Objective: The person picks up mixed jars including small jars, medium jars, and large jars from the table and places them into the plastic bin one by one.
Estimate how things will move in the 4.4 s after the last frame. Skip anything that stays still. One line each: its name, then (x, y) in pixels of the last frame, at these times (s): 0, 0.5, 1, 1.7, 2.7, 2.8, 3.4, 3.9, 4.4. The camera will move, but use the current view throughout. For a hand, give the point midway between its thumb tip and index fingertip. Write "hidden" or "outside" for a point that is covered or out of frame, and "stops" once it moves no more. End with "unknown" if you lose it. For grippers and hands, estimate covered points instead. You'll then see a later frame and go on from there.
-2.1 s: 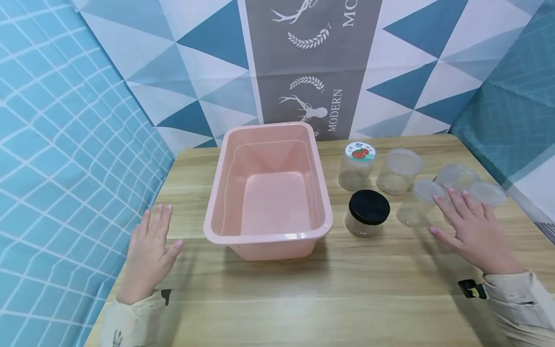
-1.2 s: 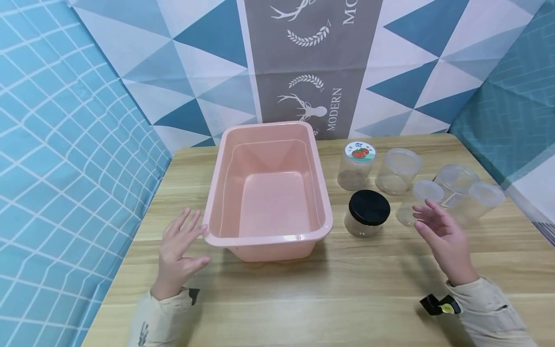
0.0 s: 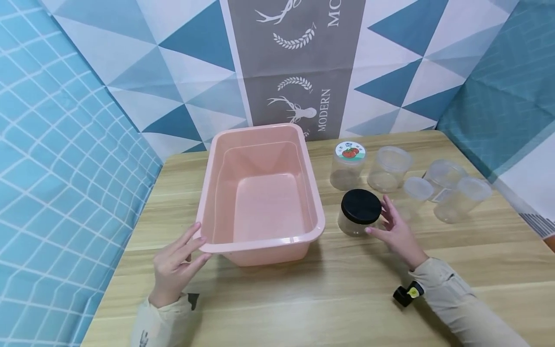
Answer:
clear jar with black lid: (359, 212) (359, 212) (358, 211) (358, 212) (364, 201) (364, 200) (367, 195) (363, 191) (361, 180)
right hand: (374, 212) (366, 209) (360, 208) (361, 209) (368, 199) (369, 198) (371, 192) (367, 186) (364, 175)

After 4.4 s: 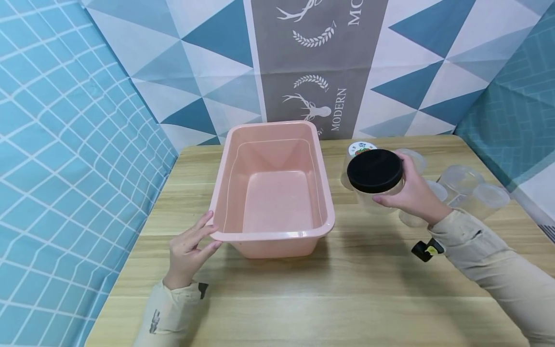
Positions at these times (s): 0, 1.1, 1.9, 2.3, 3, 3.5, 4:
clear jar with black lid: (375, 179) (363, 175) (350, 171) (338, 168) (307, 166) (283, 172) (275, 184)
right hand: (378, 175) (357, 175) (342, 171) (333, 168) (300, 163) (274, 171) (266, 185)

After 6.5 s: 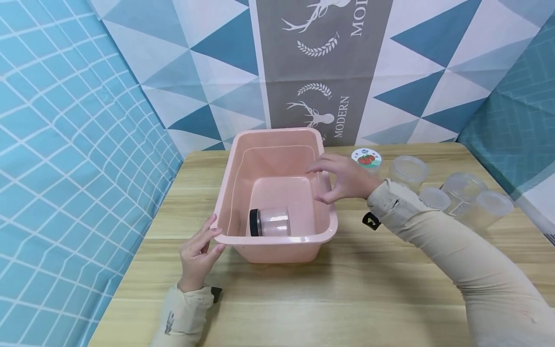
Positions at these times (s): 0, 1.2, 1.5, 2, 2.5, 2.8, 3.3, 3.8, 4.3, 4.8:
right hand: (307, 185) (374, 152) (373, 153) (371, 159) (368, 164) stops

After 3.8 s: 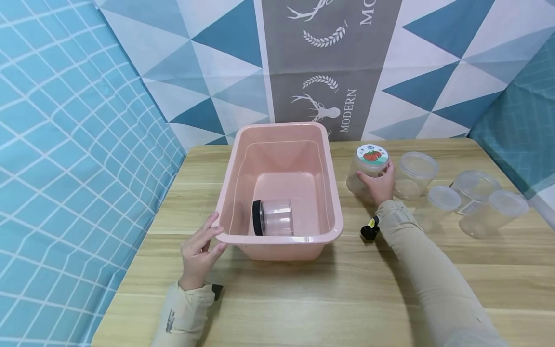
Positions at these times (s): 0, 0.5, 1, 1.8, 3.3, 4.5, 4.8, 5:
clear jar with strawberry-label lid: (367, 168) (368, 168) (369, 167) (363, 153) (360, 146) (341, 157) (327, 163) (316, 165)
right hand: (370, 164) (371, 163) (373, 162) (368, 144) (349, 143) (331, 154) (315, 158) (302, 161)

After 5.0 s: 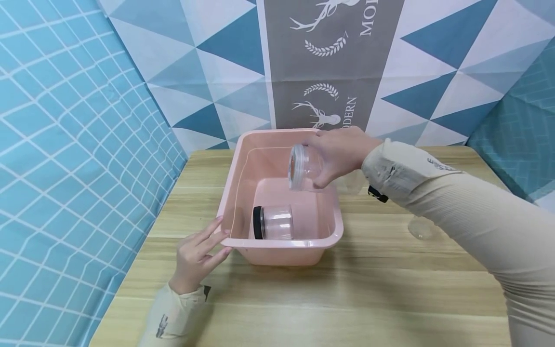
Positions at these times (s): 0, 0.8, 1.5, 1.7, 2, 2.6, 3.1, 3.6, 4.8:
clear jar with strawberry-label lid: (317, 169) (278, 180) (278, 183) (278, 185) (282, 190) (276, 229) stops
right hand: (303, 165) (258, 176) (260, 181) (262, 184) (265, 188) (273, 186) (293, 184) (341, 191) (434, 186)

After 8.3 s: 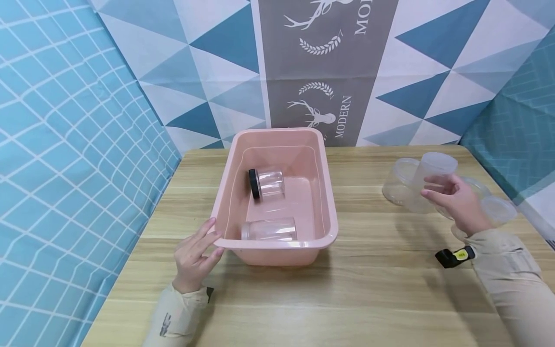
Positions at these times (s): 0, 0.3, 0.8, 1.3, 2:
slim clear jar with translucent lid: (430, 181) (432, 174) (420, 175) (404, 167) (377, 163)
right hand: (423, 187) (427, 179) (417, 178) (402, 169) (372, 165)

